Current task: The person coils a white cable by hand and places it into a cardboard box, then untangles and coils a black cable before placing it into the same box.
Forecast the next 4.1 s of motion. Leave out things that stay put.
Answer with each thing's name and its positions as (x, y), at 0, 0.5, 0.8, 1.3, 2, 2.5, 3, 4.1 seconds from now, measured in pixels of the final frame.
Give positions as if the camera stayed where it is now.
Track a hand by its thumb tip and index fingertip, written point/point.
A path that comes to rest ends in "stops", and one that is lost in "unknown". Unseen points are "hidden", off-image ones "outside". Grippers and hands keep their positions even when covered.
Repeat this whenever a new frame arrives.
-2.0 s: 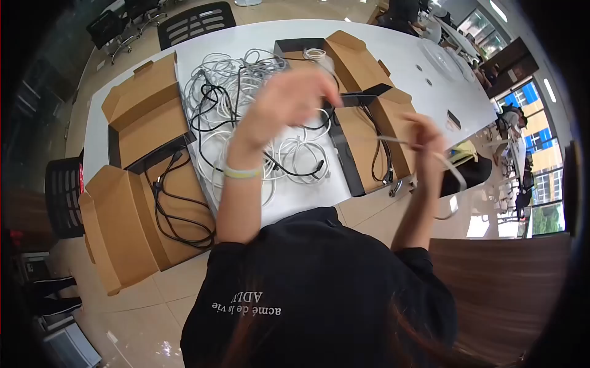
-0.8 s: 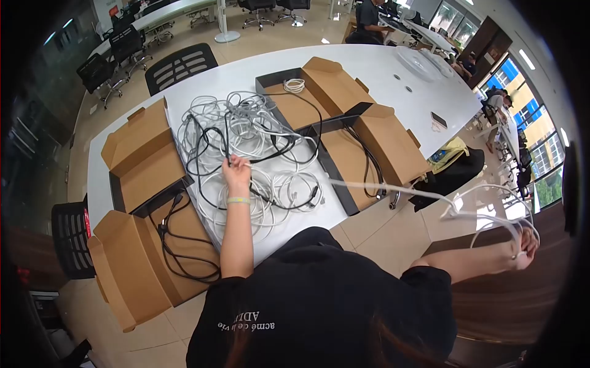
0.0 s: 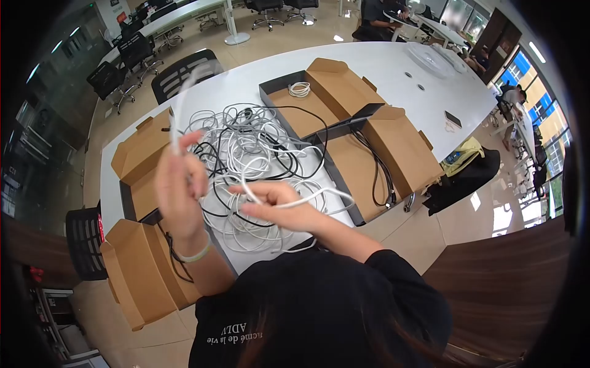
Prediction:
long white cable: (249, 189) (255, 189) (242, 219) (227, 191) (186, 140) (196, 206) (190, 226) (201, 213)
left hand: (164, 158)/(193, 134) (185, 163)/(206, 172) (199, 168)/(222, 178) (114, 215)/(124, 220) (217, 207)/(215, 221) (194, 190)/(202, 208) (114, 219)/(127, 231) (164, 194)/(184, 215)
right hand: (242, 211)/(228, 191) (252, 224)/(258, 221) (245, 236)/(253, 236) (279, 182)/(281, 181) (170, 79)/(168, 101) (237, 220)/(224, 204) (306, 210)/(303, 211) (261, 239)/(261, 236)

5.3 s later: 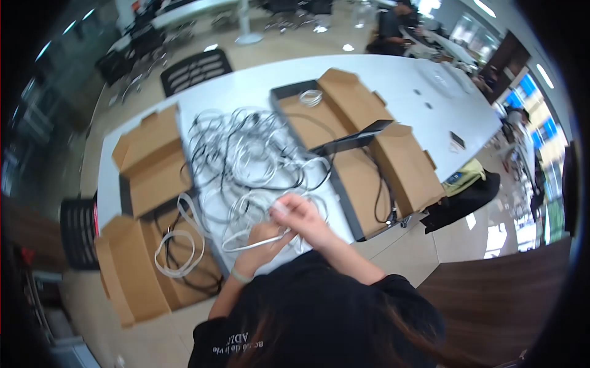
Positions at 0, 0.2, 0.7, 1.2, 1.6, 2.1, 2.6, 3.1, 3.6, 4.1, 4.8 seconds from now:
long white cable: (221, 241) (233, 231) (250, 235) (267, 221) (271, 232) (261, 237) (216, 193) (250, 224) (247, 246) (239, 237) (243, 247)
left hand: (292, 234)/(291, 228) (292, 240)/(297, 239) (298, 258)/(293, 251) (310, 256)/(309, 250) (316, 273)/(317, 271) (321, 273)/(324, 272) (167, 206)/(203, 217) (294, 277)/(277, 286) (298, 265)/(290, 242) (287, 250)/(288, 234) (282, 246)/(284, 240)
right hand: (278, 215)/(274, 210) (262, 247)/(263, 224) (264, 237)/(253, 230) (292, 192)/(309, 208) (290, 225)/(301, 225) (263, 246)/(268, 247) (280, 228)/(275, 230) (276, 207)/(284, 224) (259, 229)/(250, 222) (254, 240)/(255, 205) (272, 216)/(281, 228)

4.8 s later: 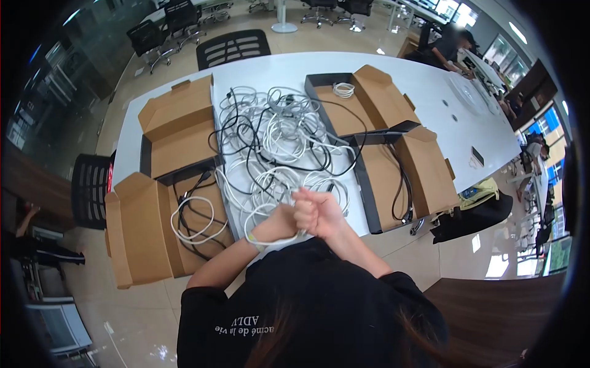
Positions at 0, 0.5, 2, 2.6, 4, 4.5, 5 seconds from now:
long white cable: (267, 216) (253, 172) (262, 192) (281, 189) (295, 176) (303, 176) (301, 181)
left hand: (304, 222)/(307, 217) (257, 179)/(274, 205) (236, 179)/(278, 212) (297, 184)/(307, 185) (309, 204)/(310, 197) (304, 197)/(308, 194) (287, 193)/(289, 183)
right hand: (303, 186)/(312, 199) (299, 199)/(295, 162) (379, 141)/(334, 158) (280, 218)/(300, 159) (300, 184)/(312, 160) (331, 163)/(337, 181) (321, 166)/(321, 185)

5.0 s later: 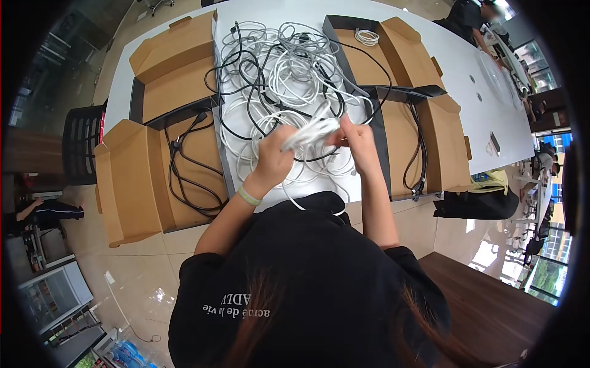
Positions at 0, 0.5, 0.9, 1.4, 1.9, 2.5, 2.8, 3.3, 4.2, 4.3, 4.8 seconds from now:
long white cable: (312, 133) (312, 138) (310, 139) (301, 144) (304, 150) (317, 126) (292, 133) (247, 140) (314, 143) (307, 142) (288, 145)
left hand: (292, 147)/(296, 134) (295, 132)/(297, 127) (291, 133)/(279, 108) (267, 118)/(293, 134) (274, 120)/(303, 169) (290, 133)/(301, 139) (252, 125)/(265, 143) (205, 116)/(211, 141) (318, 165)/(313, 164) (317, 155)/(311, 152) (311, 169)/(303, 162)
right hand: (339, 119)/(335, 141) (354, 116)/(340, 136) (342, 111)/(348, 140) (326, 113)/(326, 136) (323, 115)/(333, 140) (354, 111)/(352, 137) (331, 124)/(316, 145) (344, 190)/(350, 191) (333, 121)/(330, 119) (325, 128)/(313, 121) (309, 174)/(297, 136)

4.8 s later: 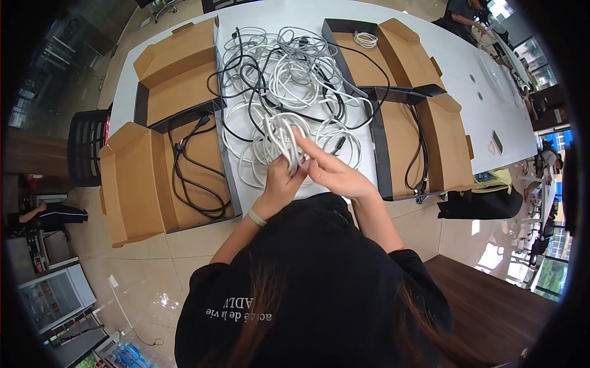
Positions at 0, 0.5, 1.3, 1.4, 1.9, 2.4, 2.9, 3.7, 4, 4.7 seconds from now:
long white cable: (286, 143) (284, 131) (138, 126) (162, 129) (359, 176) (387, 179) (411, 160) (444, 156) (442, 159) (417, 149)
left hand: (310, 166)/(302, 161) (280, 157)/(280, 167) (75, 203)/(117, 216) (93, 187)/(134, 207) (318, 140)/(314, 169) (359, 157)/(357, 174) (382, 146)/(382, 164) (422, 138)/(423, 145) (437, 152)/(434, 158) (418, 143)/(414, 133)
right hand: (306, 169)/(294, 133) (321, 144)/(332, 136) (312, 143)/(306, 136) (327, 142)/(320, 134) (380, 160)/(366, 147) (391, 174)/(399, 149) (417, 152)/(410, 130) (445, 144)/(452, 134) (436, 131)/(429, 137) (424, 149)/(420, 160)

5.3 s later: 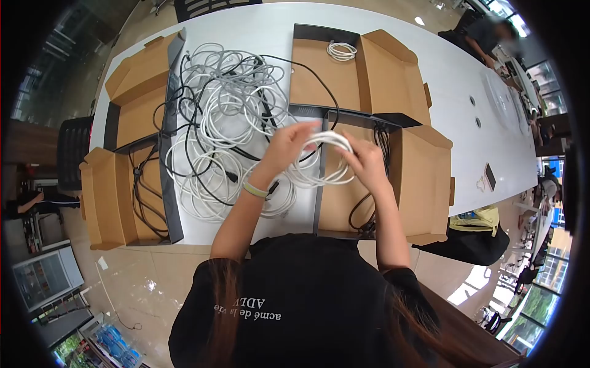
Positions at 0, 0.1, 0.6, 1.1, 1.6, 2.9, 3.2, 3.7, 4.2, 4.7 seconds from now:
long white cable: (324, 158) (331, 133) (335, 62) (302, 50) (291, 59) (319, 57) stops
open cardboard box with black sides: (358, 75) (358, 75) (358, 75) (344, 71) (337, 72) (367, 79) stops
open cardboard box with black sides: (389, 179) (389, 179) (389, 179) (389, 179) (389, 179) (400, 187) (393, 178) stops
black cable: (332, 96) (332, 96) (332, 96) (332, 96) (332, 96) (332, 96) (332, 96) (332, 96) (335, 117) (433, 185)
left hand: (309, 129)/(319, 126) (301, 111)/(308, 106) (327, 128)/(310, 105) (329, 131)/(327, 106) (326, 124)/(321, 119) (327, 121)/(327, 115) (326, 132)/(330, 118) (261, 201)/(257, 187) (279, 162)/(302, 165) (280, 145)/(315, 146)
right hand: (340, 151)/(345, 135) (354, 126)/(354, 122) (348, 67)/(344, 74) (317, 48)/(312, 52) (302, 63)/(319, 45) (341, 177)/(342, 159) (334, 184)/(331, 171) (326, 179)/(341, 157) (336, 168)/(334, 150) (455, 321)/(452, 308)

